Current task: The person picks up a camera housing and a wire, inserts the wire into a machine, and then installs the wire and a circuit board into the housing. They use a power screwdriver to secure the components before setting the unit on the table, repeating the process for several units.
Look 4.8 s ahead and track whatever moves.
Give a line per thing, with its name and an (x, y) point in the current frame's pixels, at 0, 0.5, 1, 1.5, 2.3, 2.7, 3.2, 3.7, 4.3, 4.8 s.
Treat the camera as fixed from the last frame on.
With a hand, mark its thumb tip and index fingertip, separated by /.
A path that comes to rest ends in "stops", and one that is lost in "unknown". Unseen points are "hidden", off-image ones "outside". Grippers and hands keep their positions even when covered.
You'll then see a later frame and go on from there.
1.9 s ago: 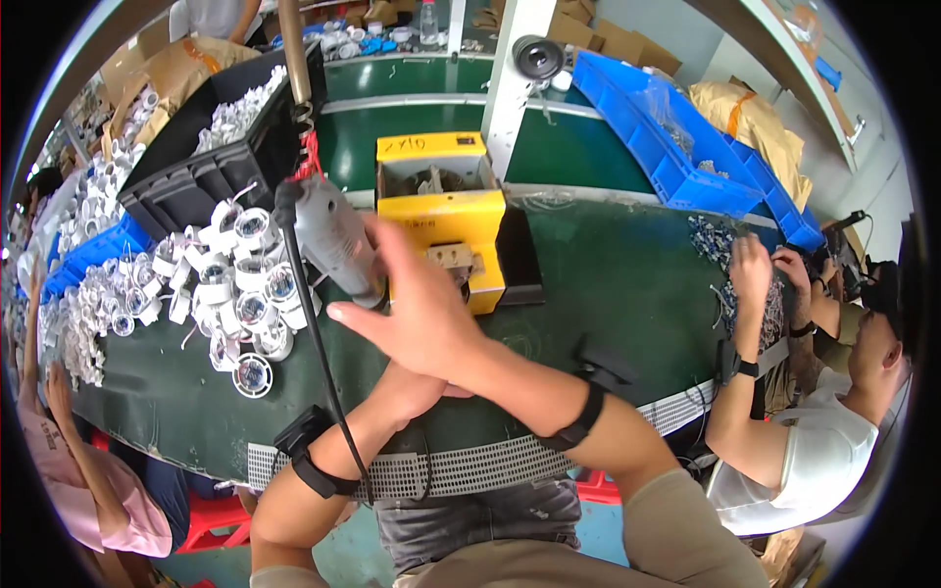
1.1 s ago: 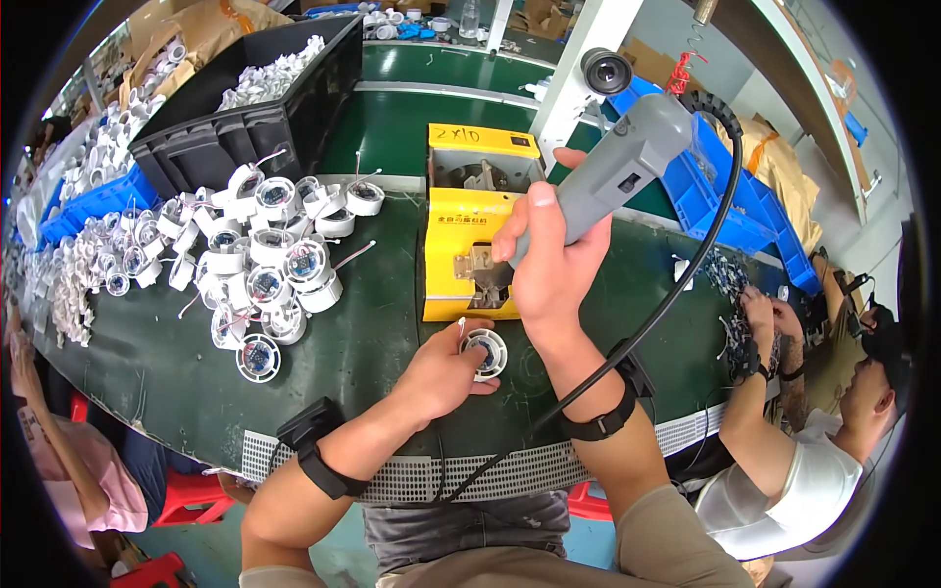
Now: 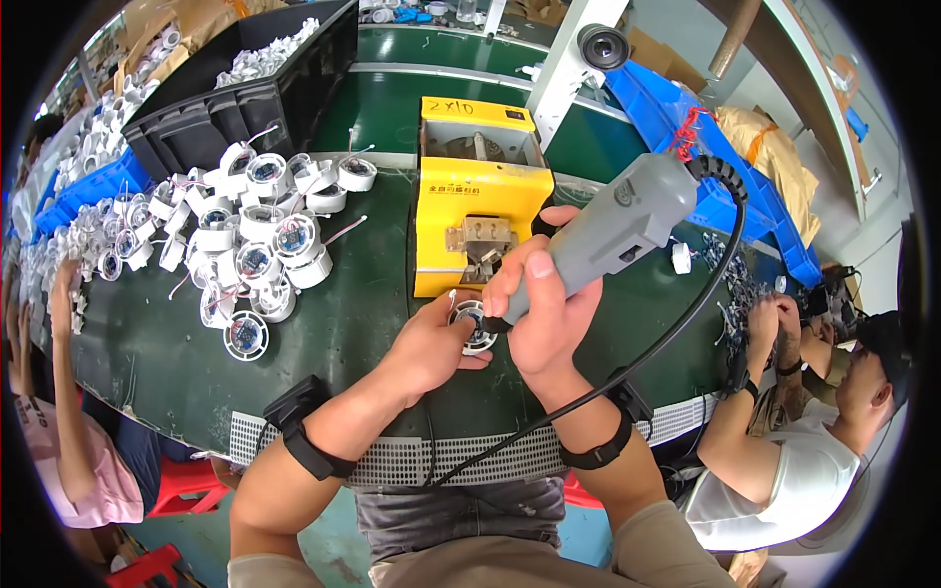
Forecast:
grey power screwdriver: (606, 235) (600, 240) (378, 176) stops
white round camera housing with wire: (472, 326) (471, 326) (257, 222) hidden hidden hidden hidden hidden hidden hidden
white round camera housing with wire: (681, 257) (681, 257) (681, 257) (626, 230) (501, 333) (462, 330) (478, 333) (496, 327) (495, 310) (502, 323)
left hand: (472, 318)/(484, 304) (472, 316)/(482, 302) (278, 235)/(262, 205) (431, 378)/(398, 383) (516, 370)/(508, 306) (454, 281)/(483, 304) (462, 290)/(490, 306) (487, 324)/(502, 294) (474, 316)/(472, 259) (495, 333)/(509, 278)
right hand: (537, 253)/(545, 213) (522, 269)/(529, 227) (636, 212)/(657, 209) (626, 245)/(640, 231) (533, 318)/(521, 292) (516, 337)/(514, 339) (490, 347)/(495, 349) (500, 337)/(503, 336) (534, 317)/(529, 300) (513, 341)/(514, 320)

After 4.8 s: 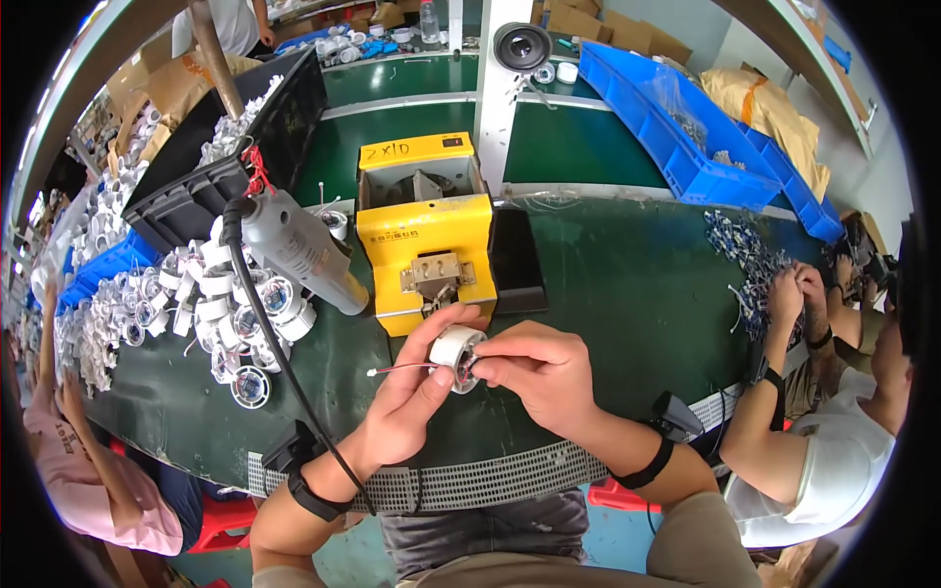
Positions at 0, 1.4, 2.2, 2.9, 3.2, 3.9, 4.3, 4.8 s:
grey power screwdriver: (301, 250) (497, 183) (500, 244) (497, 268) (506, 275) (305, 243) stops
white round camera housing with wire: (459, 357) (454, 356) (451, 354) (446, 357) (445, 362) (389, 340) (351, 324) (351, 324)
white round camera housing with wire: hidden (674, 262) (674, 262) (674, 262) (674, 262) (627, 267) (460, 386) (450, 376)
left hand: (452, 368)/(466, 310) (459, 345)/(469, 329) (457, 345)/(467, 332) (453, 350)/(464, 337) (449, 356)/(460, 342) (439, 410)/(439, 399) (475, 376)/(489, 339) (434, 344)/(471, 340)
right hand: (482, 370)/(480, 350) (470, 192)/(487, 125) (472, 252)/(471, 218) (465, 293)/(466, 257) (474, 319)/(460, 267) (599, 292)/(622, 256) (487, 395)/(478, 336) (504, 364)/(501, 366)

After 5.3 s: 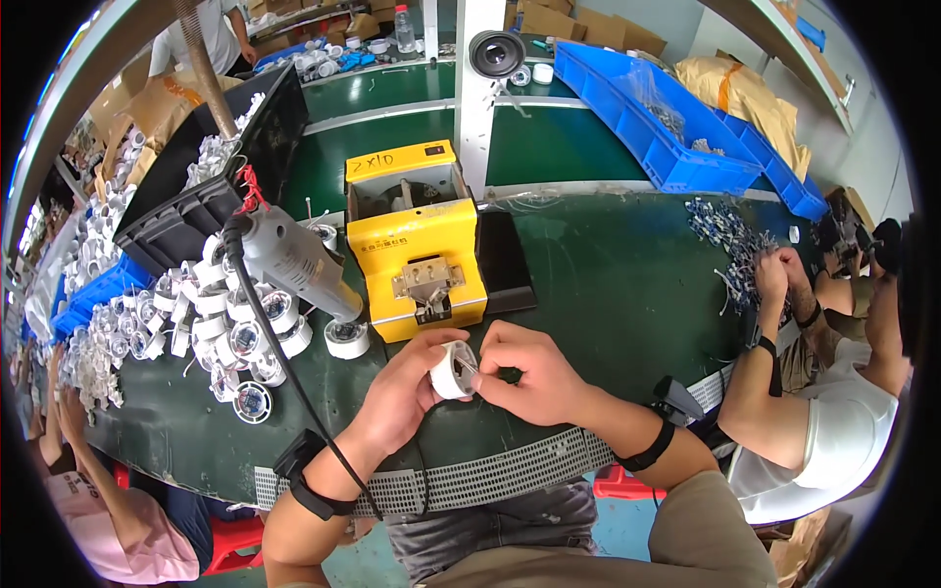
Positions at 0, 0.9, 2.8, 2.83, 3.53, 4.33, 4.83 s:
grey power screwdriver: (298, 262) (298, 262) (496, 173) (492, 171) (509, 270) (527, 292) (418, 278)
white round camera housing with wire: (454, 370) (455, 367) (435, 369) (434, 367) (430, 365) (368, 373) hidden
left hand: (438, 346)/(468, 338) (444, 362)/(469, 323) (447, 358)/(460, 341) (446, 356)/(459, 339) (446, 354)/(456, 338) (379, 353)/(380, 339) (333, 304)/(330, 266)
right hand: (479, 386)/(491, 382) (478, 371)/(470, 349) (448, 198)/(453, 176) (446, 198)/(450, 178) (473, 293)/(464, 255) (482, 338)/(471, 278) (405, 327)/(422, 273)

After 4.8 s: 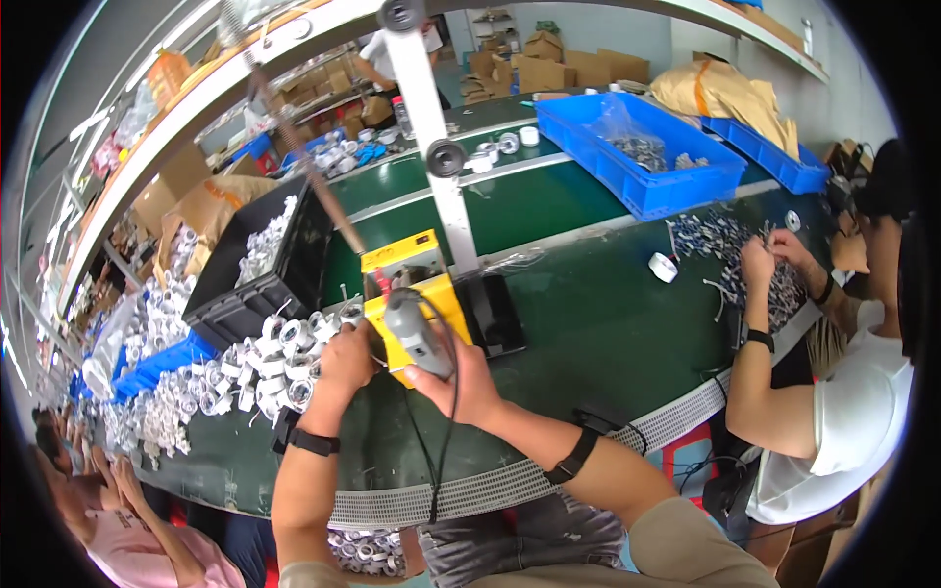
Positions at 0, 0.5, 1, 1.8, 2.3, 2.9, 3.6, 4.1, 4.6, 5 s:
grey power screwdriver: (418, 335) (381, 343) (338, 334) (338, 334) (338, 334) (338, 334) (338, 334) (338, 334) (338, 334) (370, 301)
white round camera housing with wire: (663, 266) (663, 266) (657, 264) (441, 393) (443, 398) (452, 394) (443, 383) (456, 390) (481, 406) (471, 412)
left hand: (371, 365)/(365, 336) (268, 357)/(255, 329) (382, 460)/(383, 447) (422, 385)/(455, 354) (414, 370)/(455, 374) (428, 372)/(460, 363) (428, 382)/(439, 348) (438, 388)/(454, 353) (485, 408)/(491, 383) (469, 386)/(477, 370)
right hand: (410, 370)/(420, 331) (384, 382)/(397, 335) (646, 265)/(662, 261) (469, 358)/(480, 333) (470, 397)/(475, 398) (467, 389)/(466, 379) (467, 387)/(468, 379) (464, 392)/(467, 360) (444, 353)/(444, 333) (365, 347)/(378, 283)

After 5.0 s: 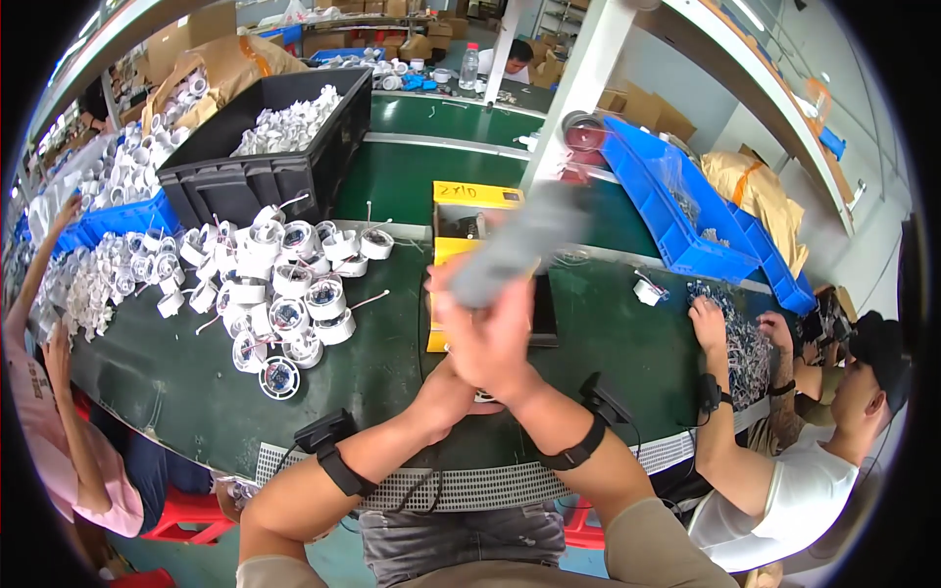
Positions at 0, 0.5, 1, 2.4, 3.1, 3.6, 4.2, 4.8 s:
grey power screwdriver: (515, 247) (578, 246) (587, 275) (425, 269) stops
white round camera housing with wire: (484, 395) (485, 375) (481, 373) (297, 287) hidden hidden hidden hidden
white round camera housing with wire: (648, 291) (648, 291) (648, 291) (648, 291) (620, 296) (563, 389) (489, 376) (466, 355)
left hand: (495, 368)/(500, 352) (486, 368)/(495, 359) (483, 363)/(492, 356) (295, 300)/(300, 273) (239, 255)/(237, 258) (411, 334)/(427, 358) (467, 357)/(484, 349) (431, 317)/(475, 336)
right hand: (440, 295)/(488, 225) (527, 253)/(550, 225) (529, 293)/(544, 263) (558, 292)/(575, 271) (605, 289)/(616, 294) (513, 392)/(522, 370) (500, 359)/(501, 344) (504, 351)/(497, 357)

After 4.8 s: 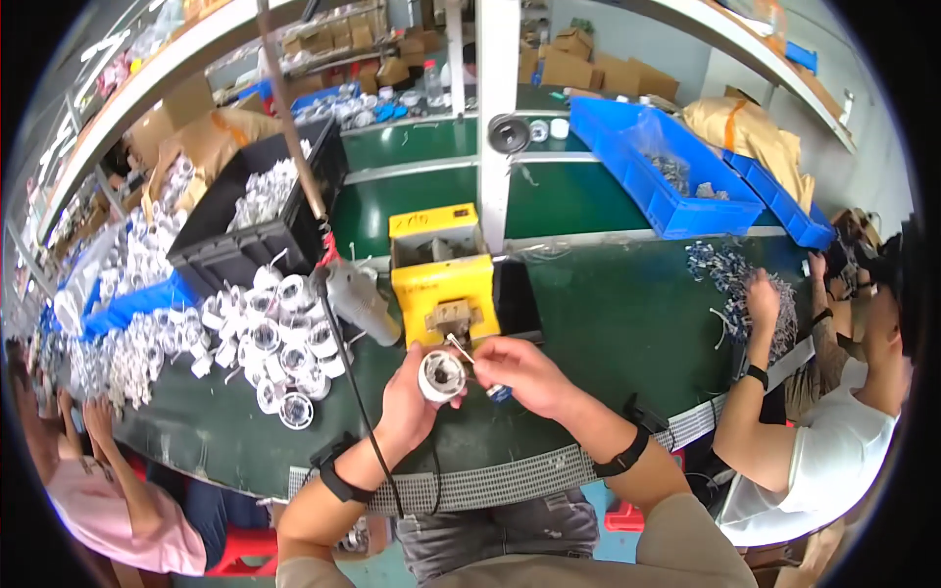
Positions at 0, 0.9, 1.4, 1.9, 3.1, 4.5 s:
grey power screwdriver: (359, 300) (359, 300) (359, 300) (359, 300) (511, 255) hidden
white round camera housing with wire: (443, 375) (455, 379) (455, 380) (465, 382) stops
left hand: (412, 345)/(456, 354) (444, 367)/(464, 349) (439, 384)/(465, 344) (454, 388)/(455, 334) (470, 385)/(480, 372) (465, 382)/(475, 368)
right hand: (478, 365)/(476, 370) (497, 381)/(495, 364) (474, 383)/(471, 369) (468, 389)/(472, 372) (479, 267)/(485, 238) unknown

